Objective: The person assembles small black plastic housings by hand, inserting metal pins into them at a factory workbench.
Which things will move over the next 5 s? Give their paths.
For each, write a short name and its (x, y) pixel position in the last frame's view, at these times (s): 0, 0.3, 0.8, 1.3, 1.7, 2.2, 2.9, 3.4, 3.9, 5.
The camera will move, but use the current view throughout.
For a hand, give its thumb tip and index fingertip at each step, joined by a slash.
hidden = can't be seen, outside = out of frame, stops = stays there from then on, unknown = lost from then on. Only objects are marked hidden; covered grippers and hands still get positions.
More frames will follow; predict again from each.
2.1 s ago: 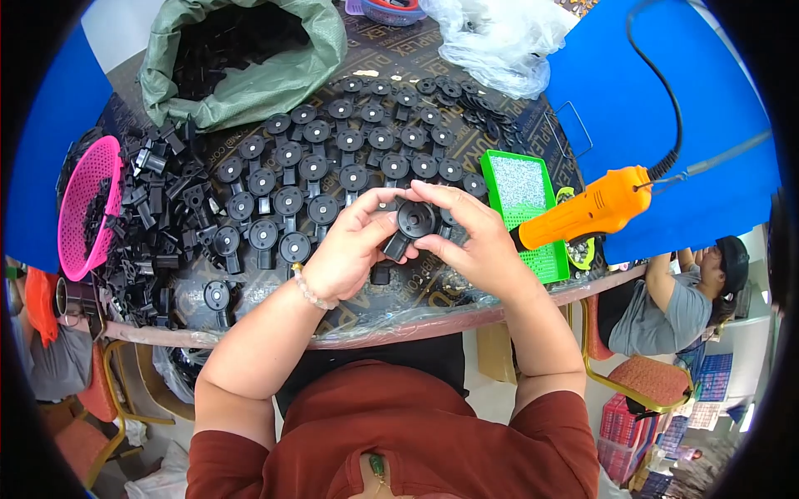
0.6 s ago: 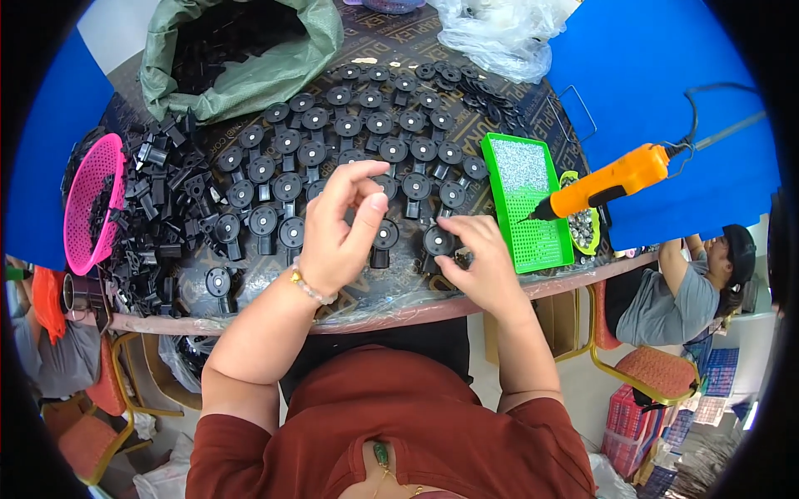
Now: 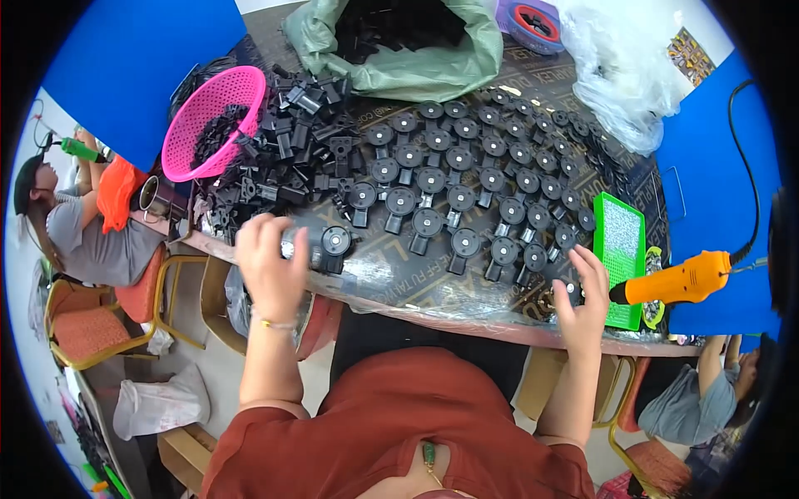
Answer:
black plastic housing: hidden (272, 248) (319, 248) (529, 195) (530, 200) (543, 224) (538, 236) (534, 226) (535, 219) (541, 221)
round black cap: hidden hidden hidden hidden hidden hidden hidden hidden (597, 191) (548, 295)
small metal pin: hidden hidden hidden hidden hidden hidden (536, 234) (534, 223) hidden (537, 217)
left hand: (301, 232)/(286, 226) (278, 255)/(262, 241) (287, 202)/(327, 214) (521, 164)/(521, 166) (536, 222)/(530, 181) (535, 239)/(540, 201) (540, 232)/(547, 222) (538, 222)/(545, 213) (537, 213)/(542, 204) (531, 206)/(542, 196)
right hand: (559, 286)/(573, 254) (582, 284)/(590, 263) (566, 293)/(569, 289) (572, 284)/(575, 285) (580, 280)/(579, 279) (576, 247)/(578, 245) (613, 191)/(613, 184) (603, 171)/(607, 172) (604, 199)/(600, 200) (536, 309)/(553, 284)

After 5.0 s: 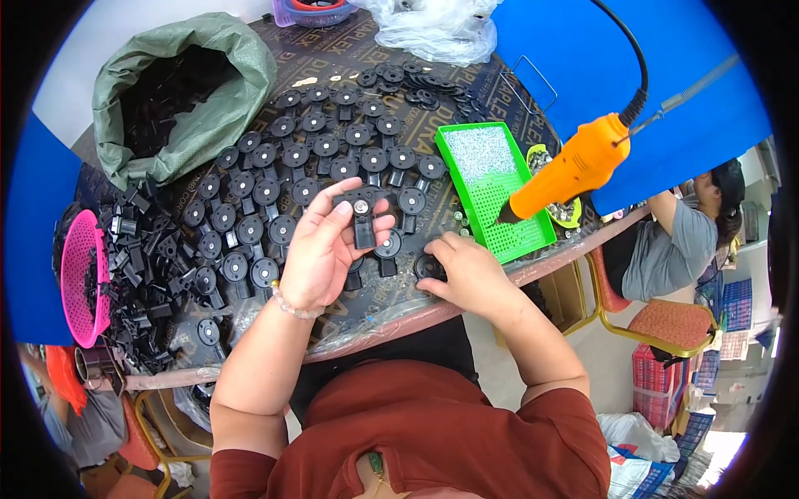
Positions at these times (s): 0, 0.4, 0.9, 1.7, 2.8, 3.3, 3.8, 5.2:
black plastic housing: (362, 212) (379, 241) (385, 245) (253, 330) hidden (242, 328) stops
round black cap: (428, 267) (386, 221) (389, 228) (250, 315) hidden (238, 316) stops
black plastic housing: hidden hidden hidden (188, 358) (323, 209) (382, 224) (371, 234) (376, 228)
left hand: (345, 203)/(359, 181) (361, 216)/(382, 200) (363, 221)/(386, 203) (183, 363)/(181, 355) (320, 240)/(328, 174) (386, 246)/(385, 203) (373, 229)/(380, 210) (364, 218)/(376, 194)
right hand: (427, 285)/(430, 251) (399, 243)/(385, 195) (402, 253)/(380, 205) (264, 329)/(242, 303) (454, 239)/(458, 242) (403, 224)/(404, 220) (461, 137)/(456, 117) (384, 239)/(389, 215)

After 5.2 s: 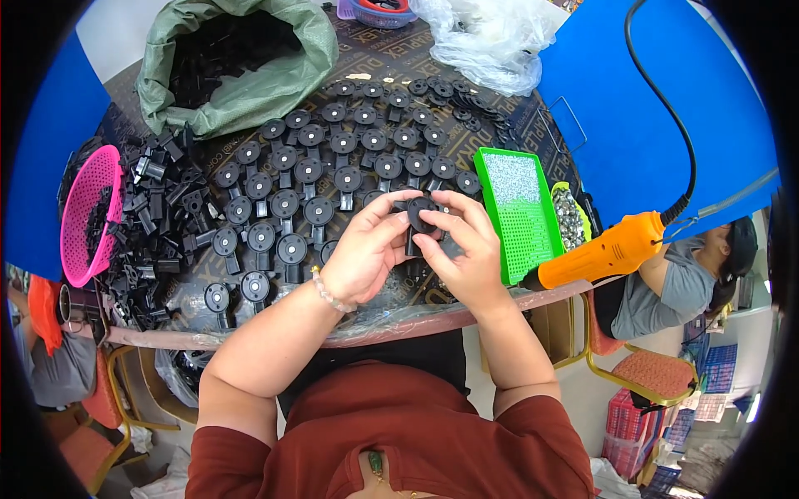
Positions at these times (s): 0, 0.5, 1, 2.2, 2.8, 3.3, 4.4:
black plastic housing: (416, 227) (447, 244) (444, 250) (437, 251) stops
round black cap: (422, 213) (459, 233) (450, 240) (440, 239) stops
black plastic housing: hidden hidden hidden (292, 280) (407, 216) (417, 222) (418, 235)
left hand: (406, 215)/(420, 195) (410, 223)/(410, 186) (412, 280)/(431, 246) (266, 291)/(259, 235) (397, 232)/(413, 195) (420, 239)/(419, 198) (424, 229)/(430, 216)
right hand: (420, 239)/(431, 216) (454, 258)/(462, 218) (449, 258)/(453, 224) (489, 259)/(495, 255) (483, 261)/(487, 256) (491, 247)/(491, 247) (492, 170)/(490, 158)

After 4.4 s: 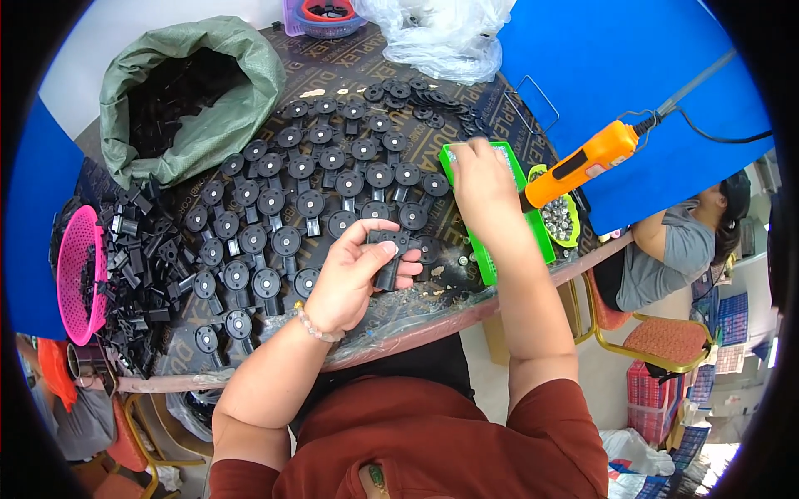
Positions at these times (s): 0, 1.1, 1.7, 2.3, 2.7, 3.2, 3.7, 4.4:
black plastic housing: (388, 249) (373, 223) (387, 233) (387, 238) (180, 343) (187, 351) stops
round black cap: hidden (395, 197) (402, 225) (397, 250) (268, 304) (181, 341) stops
small metal pin: (391, 246) (372, 218) (387, 230) hidden hidden hidden hidden hidden
left hand: (391, 244)/(397, 228) (359, 217)/(368, 198) (374, 225)/(384, 204) (389, 248)/(394, 222) (184, 352)/(162, 329) (169, 327)/(155, 319) (182, 285)/(182, 286) (165, 307)/(151, 291)
right hand: (458, 166)/(455, 154) (410, 183)/(407, 166) (399, 256)/(403, 202) (387, 267)/(395, 223) (402, 281)/(401, 235) (384, 296)/(373, 256) (402, 289)/(393, 254) (471, 265)/(470, 258)

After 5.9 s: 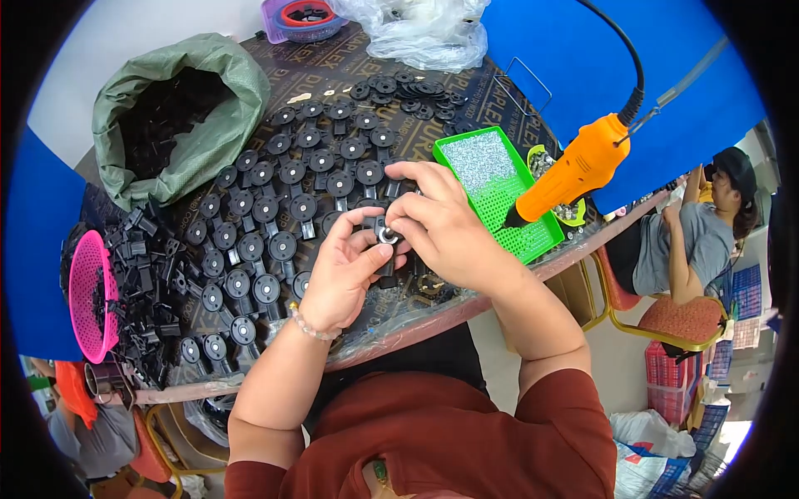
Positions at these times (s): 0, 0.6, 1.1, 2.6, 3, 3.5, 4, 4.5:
black plastic housing: (386, 240) (377, 244) (377, 240) (400, 276) (387, 267) (386, 264) (419, 132) hidden
round black cap: hidden hidden (464, 101) (405, 260) (392, 250) (389, 247) (421, 120) (431, 121)
left hand: (389, 247)/(381, 211) (378, 241)/(377, 221) (368, 236)/(372, 212) (403, 260)/(402, 234) (388, 245)/(385, 219) (390, 249)/(384, 219) (377, 240)/(354, 192) (252, 289)/(257, 269)
right hand: (400, 224)/(399, 219) (503, 104)/(505, 96) (462, 122)/(461, 99) (412, 281)/(393, 239) (402, 271)/(384, 229) (400, 267)/(380, 224) (429, 131)/(429, 104) (441, 132)/(432, 102)

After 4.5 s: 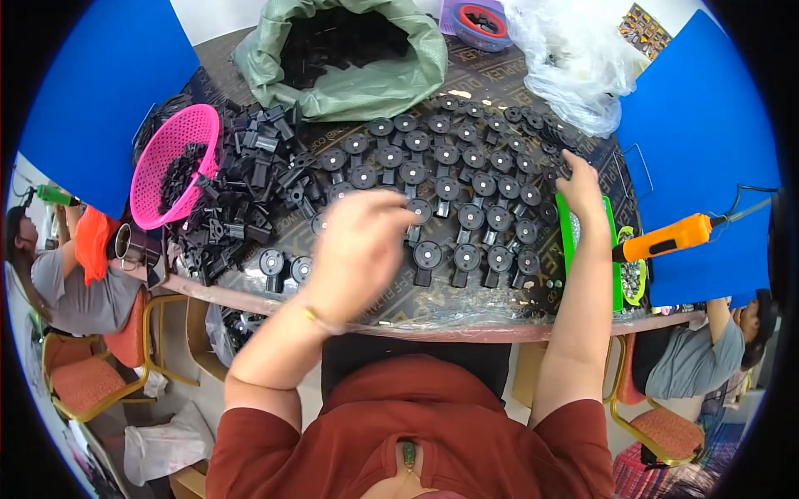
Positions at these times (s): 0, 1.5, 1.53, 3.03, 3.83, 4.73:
black plastic housing: hidden (486, 213) (505, 212) (506, 256) (497, 255) (513, 263)
left hand: (390, 233)/(410, 219) (466, 192)/(476, 192) (478, 197)/(490, 194) (507, 265)/(515, 241) (502, 259)/(509, 244) (511, 257)/(523, 244)
right hand: (563, 180)/(565, 152) (553, 284)/(554, 289) (554, 284)/(554, 288) (608, 299)/(618, 294) (562, 175)/(573, 168) (620, 344)/(643, 327)

